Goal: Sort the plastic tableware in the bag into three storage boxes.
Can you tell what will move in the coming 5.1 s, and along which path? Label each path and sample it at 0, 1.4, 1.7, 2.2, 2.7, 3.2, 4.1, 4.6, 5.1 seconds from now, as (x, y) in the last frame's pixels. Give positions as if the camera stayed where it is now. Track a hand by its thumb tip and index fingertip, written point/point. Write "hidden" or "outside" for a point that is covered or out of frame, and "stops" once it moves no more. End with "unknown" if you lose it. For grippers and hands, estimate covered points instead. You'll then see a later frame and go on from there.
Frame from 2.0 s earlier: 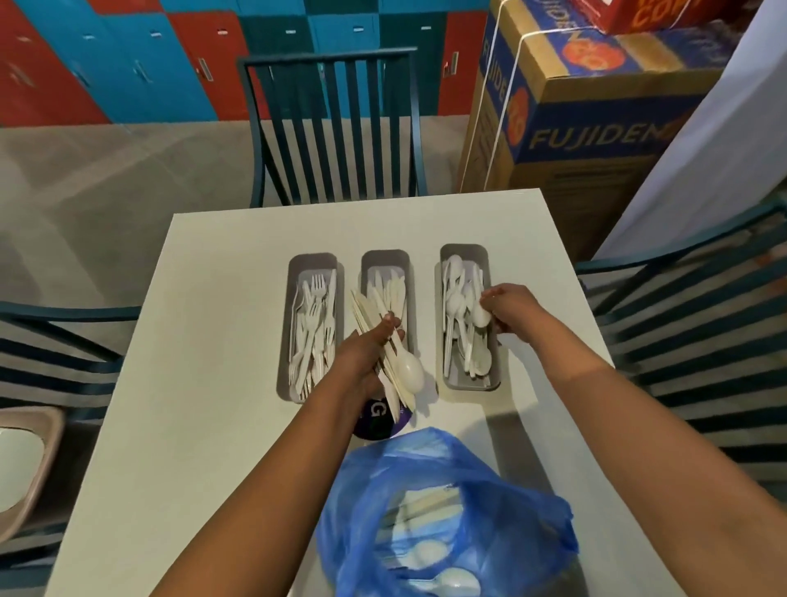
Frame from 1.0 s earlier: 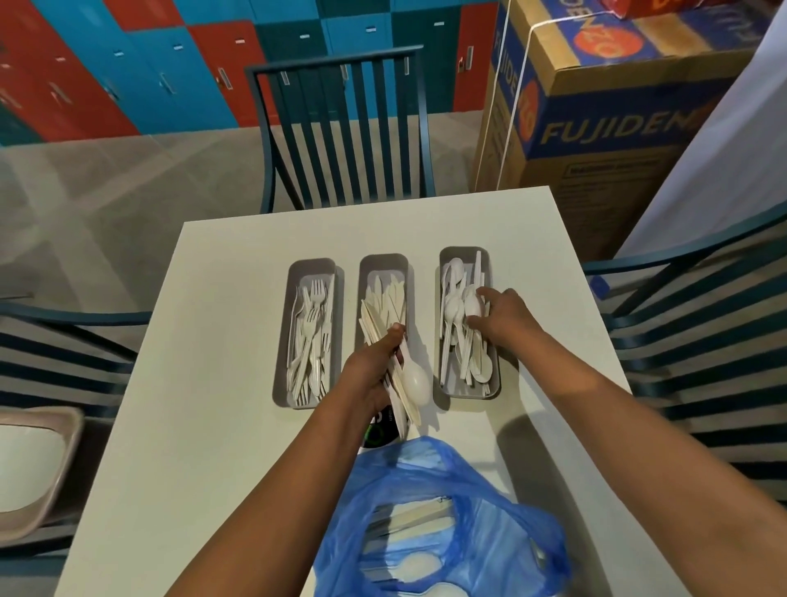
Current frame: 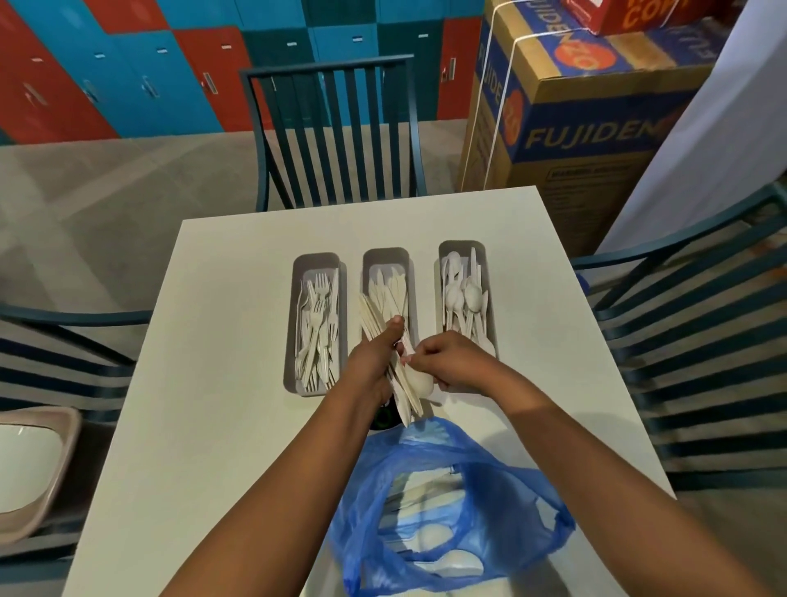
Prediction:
bunch of white plastic cutlery: (392, 359) (373, 351) (376, 349) (367, 351) (347, 358) (342, 361) (344, 372) (345, 374) (356, 370)
white plastic spoon: (413, 372) (443, 286) (438, 291) (438, 291) hidden hidden hidden hidden hidden
white plastic knife: hidden hidden (385, 351) (379, 351) (388, 331) hidden hidden hidden hidden
white plastic knife: hidden hidden hidden hidden hidden (353, 360) (386, 339) hidden hidden
left hand: (404, 321)/(404, 329) (378, 335)/(389, 331) (378, 328)/(389, 325) (363, 329)/(379, 329) (348, 334)/(357, 340) (347, 336)/(354, 338) (346, 347)/(352, 349) (342, 336)/(359, 352) (353, 330)/(355, 345)
right hand: (403, 361)/(417, 373) (445, 283)/(448, 280) (387, 368)/(399, 373) (382, 368)/(385, 366) (386, 350)/(397, 357) (354, 364)/(363, 366) (386, 347)/(394, 359) (345, 362)/(361, 385) (359, 374)/(364, 375)

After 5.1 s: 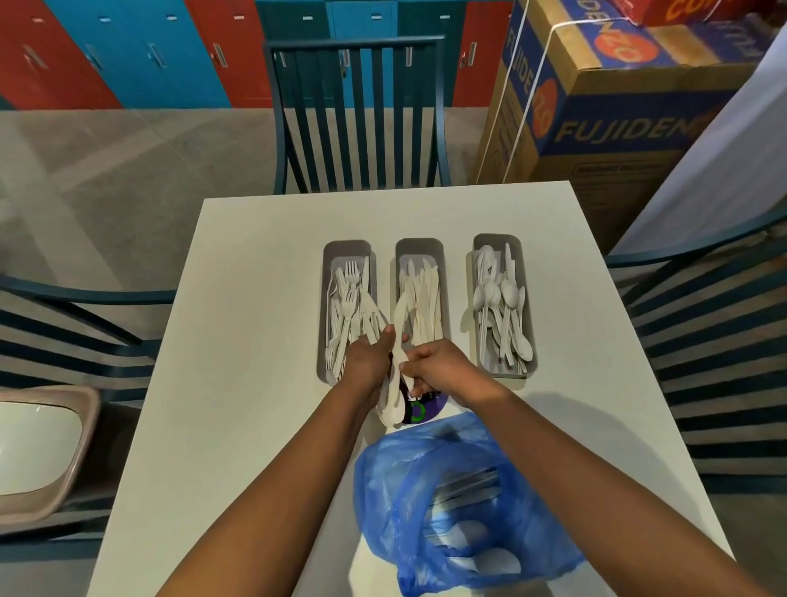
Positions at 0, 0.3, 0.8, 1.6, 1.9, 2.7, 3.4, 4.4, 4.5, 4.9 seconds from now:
bunch of white plastic cutlery: (391, 363) (386, 363) (384, 370) (383, 387) (387, 367) (424, 352) (451, 342) (497, 271) (497, 270) hidden
white plastic knife: (400, 335) (402, 322) (429, 315) hidden hidden hidden hidden hidden hidden hidden
white plastic knife: hidden hidden (399, 323) (426, 327) (426, 319) hidden hidden hidden hidden hidden
white plastic spoon: hidden hidden hidden hidden hidden (429, 366) (505, 324) (515, 273) (516, 273) (529, 273)
left hand: (392, 322)/(389, 336) (403, 335)/(404, 330) (387, 335)/(400, 338) (370, 324)/(384, 341) (383, 348)/(383, 339) (425, 352)/(418, 334) (446, 355)/(452, 332) (501, 267)/(488, 256) (495, 264)/(485, 255) (507, 305)/(515, 298)
right hand: (399, 368)/(405, 369) (405, 347)/(411, 350) (427, 337)/(436, 349) (424, 347)/(432, 363) (427, 333)/(433, 347) (430, 362)/(432, 369) (517, 330)/(518, 345) (517, 277)/(526, 286) (517, 275)/(531, 287) (533, 302)/(539, 311)

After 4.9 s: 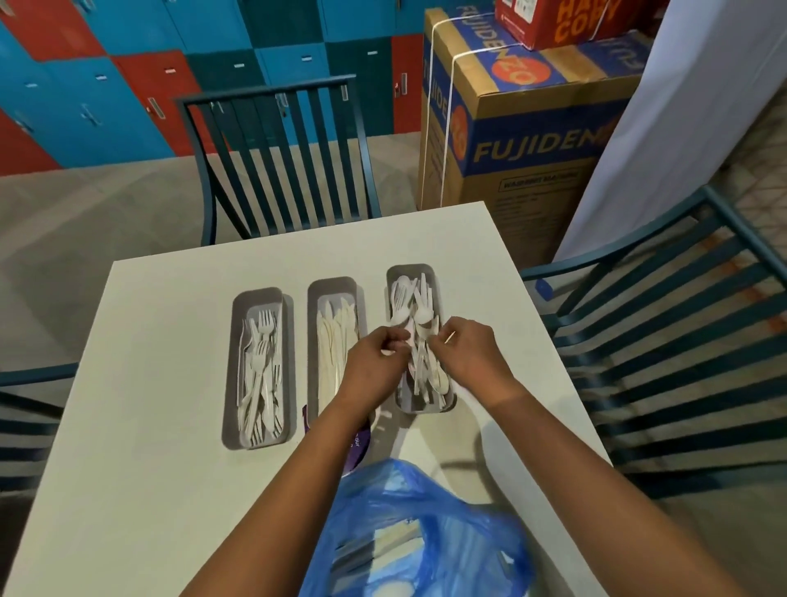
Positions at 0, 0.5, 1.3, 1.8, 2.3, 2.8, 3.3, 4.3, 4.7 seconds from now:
blue plastic bag: (412, 535) (405, 517) (405, 507) (398, 527) (397, 567) (398, 593) stops
bunch of white plastic knives and forks: hidden hidden (398, 572) (385, 594) outside (317, 532) (324, 518) (327, 456) (327, 461)
white plastic spoon: hidden hidden hidden hidden outside (350, 562) (354, 544) (458, 338) (439, 342)
left hand: (402, 344)/(411, 336) (377, 566)/outside outside/(383, 541) outside/(376, 584) (351, 546)/(350, 585) (347, 532)/(350, 520) (338, 494)/(351, 488) (335, 414)/(345, 439) (335, 419)/(346, 435)
right hand: (432, 336)/(438, 345) (404, 514)/(398, 539) outside/(408, 554) outside/(410, 577) (392, 585)/outside (345, 552)/(337, 555) (354, 527)/(359, 565) (468, 346)/(477, 343) (444, 345)/(454, 345)

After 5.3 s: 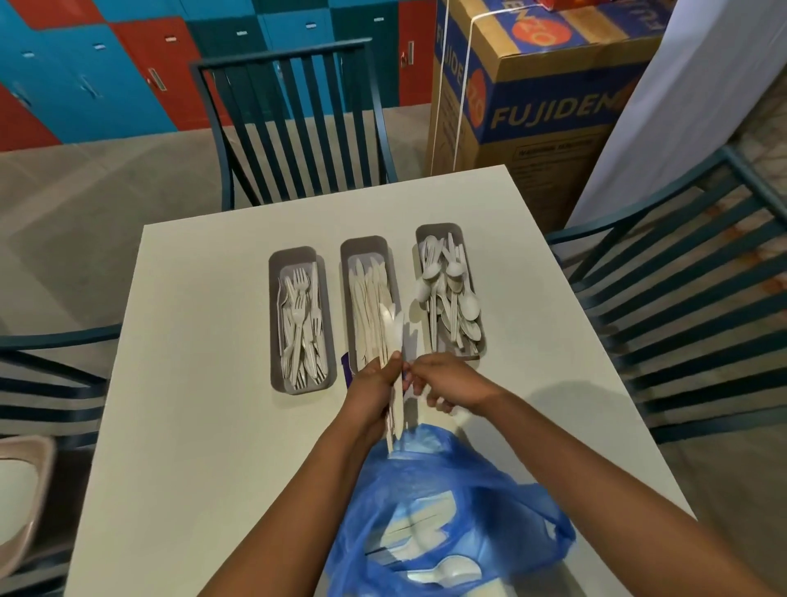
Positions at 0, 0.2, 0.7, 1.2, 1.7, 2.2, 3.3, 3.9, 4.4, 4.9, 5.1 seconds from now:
bunch of white plastic knives and forks: (393, 375) (398, 395) (373, 401) (341, 386) (355, 391) (353, 392) (337, 373) (343, 384) (345, 396) (344, 383) (338, 381)
white plastic knife: (398, 363) (408, 372) (432, 369) (373, 317) hidden hidden hidden hidden hidden hidden hidden
white plastic knife: hidden hidden hidden hidden (362, 369) (369, 362) (389, 343) hidden hidden hidden hidden
white plastic knife: hidden hidden hidden hidden hidden hidden (356, 373) (356, 365) (379, 324) hidden hidden
left hand: (400, 354)/(411, 368) (418, 369)/(421, 373) (380, 382)/(393, 381) (351, 360)/(364, 365) (369, 368)/(375, 367) (376, 376)/(376, 369) (348, 366)/(350, 366) (356, 369)/(358, 366) (350, 369)/(354, 374) (342, 365)/(359, 364) (336, 359)/(352, 361)
right hand: (407, 364)/(408, 385) (410, 356)/(413, 371) (419, 339)/(417, 351) (366, 303)/(377, 301) (354, 353)/(367, 360) (363, 341)/(375, 348) (375, 323)/(384, 340) (348, 362)/(355, 366) (381, 314)/(380, 328) (342, 379)/(350, 374) (345, 388)/(360, 385)

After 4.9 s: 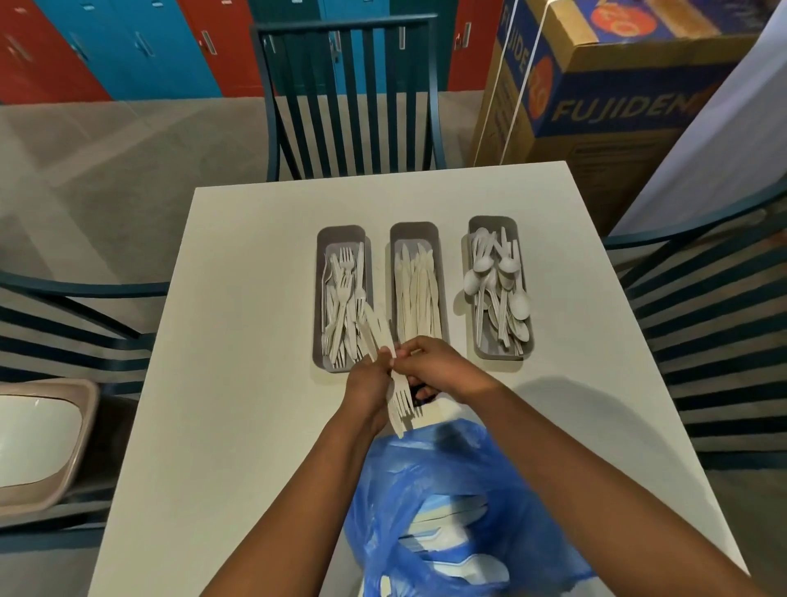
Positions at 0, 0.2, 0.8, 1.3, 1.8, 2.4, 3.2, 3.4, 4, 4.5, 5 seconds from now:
blue plastic bag: (461, 515) (461, 515) (461, 515) (461, 515) (461, 515) (461, 515) (461, 515) (461, 515) (461, 515) (461, 515) (475, 523)
bunch of white plastic knives and forks: (387, 367) (382, 364) (363, 380) (327, 380) (351, 369) (364, 366) (398, 344) (399, 339) (395, 326) (411, 295) hidden
white plastic fork: (396, 372) (395, 364) (401, 345) (353, 319) hidden hidden hidden hidden hidden hidden hidden
white plastic knife: hidden hidden hidden hidden (356, 334) (407, 310) hidden hidden hidden hidden hidden
white plastic knife: hidden hidden hidden hidden hidden hidden (410, 364) (410, 361) (431, 331) (436, 317) hidden
left hand: (388, 350)/(403, 350) (382, 343)/(399, 346) (363, 362)/(377, 351) (337, 378)/(346, 366) (356, 346)/(366, 332) (357, 347)/(369, 343) (405, 335)/(399, 336) (409, 337)/(404, 339) (393, 352)/(395, 333) (411, 306)/(404, 285) (448, 460)/(479, 473)
right hand: (387, 363)/(394, 359) (390, 372)/(405, 371) (407, 351)/(405, 345) (342, 316)/(356, 305) (368, 363)/(377, 371) (402, 328)/(416, 339) (400, 371)/(416, 375) (400, 376)/(409, 379) (433, 348)/(440, 355) (451, 342)/(449, 340) (476, 428)/(472, 439)

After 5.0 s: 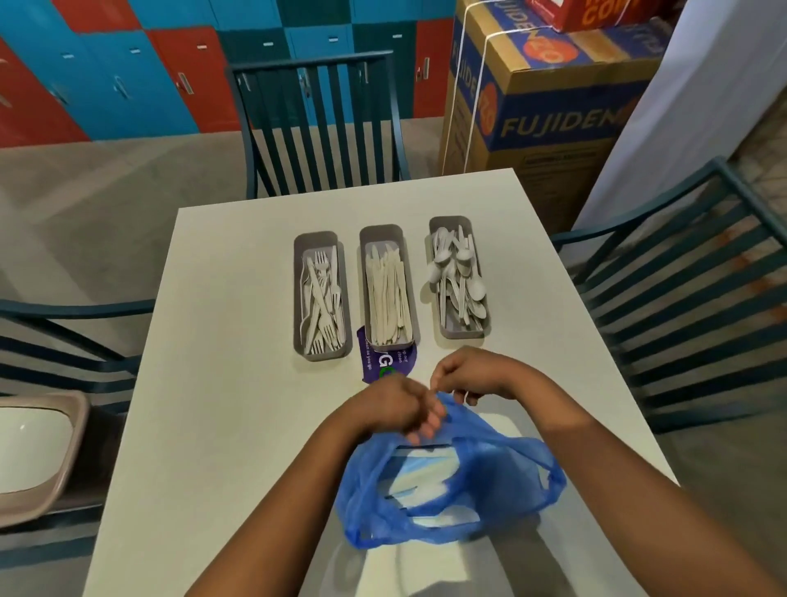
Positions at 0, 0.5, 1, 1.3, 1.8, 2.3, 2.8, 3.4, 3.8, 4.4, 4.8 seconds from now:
blue plastic bag: (445, 474) (412, 440) (411, 440) (418, 446) (422, 450) (432, 463) stops
bunch of white plastic forks: hidden hidden (431, 456) (429, 463) (431, 452) (408, 414) (397, 403) (393, 388) (386, 394) (378, 397) (376, 389)
white plastic spoon: hidden hidden hidden hidden hidden (422, 388) (442, 341) (477, 275) (458, 275) (485, 249) (474, 242)
left hand: (415, 415)/(440, 420) (435, 498)/(423, 421) (420, 486)/(413, 434) (414, 476)/(405, 446) (424, 458)/(425, 447) (425, 379)/(431, 377) (393, 350)/(409, 369) (401, 363)/(404, 365) (397, 367)/(397, 371) (389, 369)/(392, 372) (387, 362)/(390, 362)
right hand: (439, 388)/(435, 395) (451, 455)/(436, 410) (449, 444)/(431, 417) (449, 467)/(446, 415) (464, 466)/(455, 421) (434, 392)/(429, 415) (450, 364)/(455, 384) (485, 303)/(485, 319) (463, 310)/(464, 323) (490, 274)/(483, 286) (485, 250)/(480, 265)

